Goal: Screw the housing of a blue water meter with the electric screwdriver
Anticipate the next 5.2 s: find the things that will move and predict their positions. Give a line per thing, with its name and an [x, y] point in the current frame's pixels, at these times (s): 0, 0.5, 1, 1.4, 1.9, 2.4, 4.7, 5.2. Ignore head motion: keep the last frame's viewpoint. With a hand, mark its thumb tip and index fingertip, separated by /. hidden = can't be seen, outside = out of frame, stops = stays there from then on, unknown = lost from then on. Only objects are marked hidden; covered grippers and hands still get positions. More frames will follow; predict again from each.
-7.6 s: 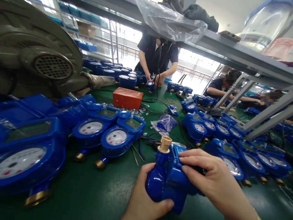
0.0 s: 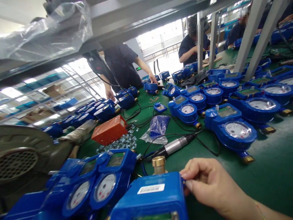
blue water meter: [151, 200] [150, 199] [174, 198] [172, 201] [179, 215] outside hidden [190, 195]
silver and black electric screwdriver: [174, 146] [174, 146] [174, 146] [174, 146] [174, 146] [174, 146] [186, 95] [183, 119]
right hand: [181, 187]/[186, 185] [182, 183]/[184, 183] [190, 158]/[179, 149] [189, 214]/[171, 161] outside/[171, 164] [188, 196]/[168, 172] [175, 105]/[180, 96] unknown

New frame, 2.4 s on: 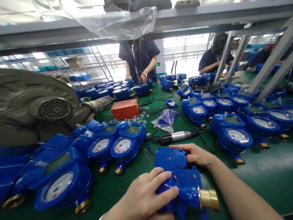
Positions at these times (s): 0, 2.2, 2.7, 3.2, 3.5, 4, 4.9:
blue water meter: [179, 182] hidden [185, 168] [184, 170] [183, 172] stops
silver and black electric screwdriver: [179, 136] [206, 91] [202, 105] [197, 123] [192, 138] [192, 151] [174, 151]
right hand: [188, 160]/[171, 148] [195, 97]/[199, 92] unknown

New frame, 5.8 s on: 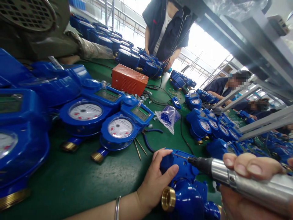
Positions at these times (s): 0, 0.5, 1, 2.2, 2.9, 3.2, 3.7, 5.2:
silver and black electric screwdriver: [254, 183] [255, 183] hidden [232, 159] [235, 159] [233, 160] [233, 160] [231, 162]
left hand: [175, 166]/[171, 153] [174, 165]/[168, 152] [176, 165]/[166, 147] [177, 167]/[170, 150] [177, 168]/[169, 151] [177, 168]/[169, 150] [177, 169]/[169, 150] [177, 170]/[170, 152]

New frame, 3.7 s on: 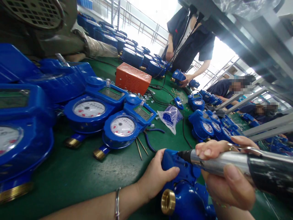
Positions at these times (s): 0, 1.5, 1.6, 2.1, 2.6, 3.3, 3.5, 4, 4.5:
silver and black electric screwdriver: [239, 166] [237, 168] [241, 171] [238, 164] [235, 163] [235, 164] [236, 165] [243, 170] [254, 170]
right hand: [230, 170]/[242, 146] [232, 178]/[240, 152] [234, 180]/[242, 152] [232, 174]/[238, 149] [228, 174]/[235, 143] [228, 174]/[233, 153] [230, 173]/[236, 153] [235, 182]/[243, 156] unknown

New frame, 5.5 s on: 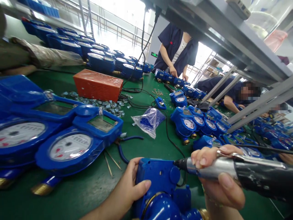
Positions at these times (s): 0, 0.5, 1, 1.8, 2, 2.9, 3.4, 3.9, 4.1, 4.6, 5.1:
blue water meter: [161, 194] [161, 195] [161, 194] [161, 196] [161, 196] [161, 197] [160, 204] [161, 213] [160, 213] [157, 208] [156, 207]
silver and black electric screwdriver: [231, 171] [228, 178] [225, 173] [225, 174] [225, 174] [228, 173] [228, 208] outside outside outside outside
left hand: [150, 179]/[145, 161] [151, 180]/[145, 161] [150, 181]/[145, 162] [151, 183]/[146, 161] [151, 183]/[146, 161] [151, 184]/[147, 162] [152, 185]/[147, 165] [152, 184]/[147, 166] stops
right hand: [227, 182]/[228, 157] [224, 192]/[228, 165] [221, 182]/[222, 156] [222, 184]/[227, 162] [222, 184]/[226, 159] [228, 185]/[231, 164] unknown

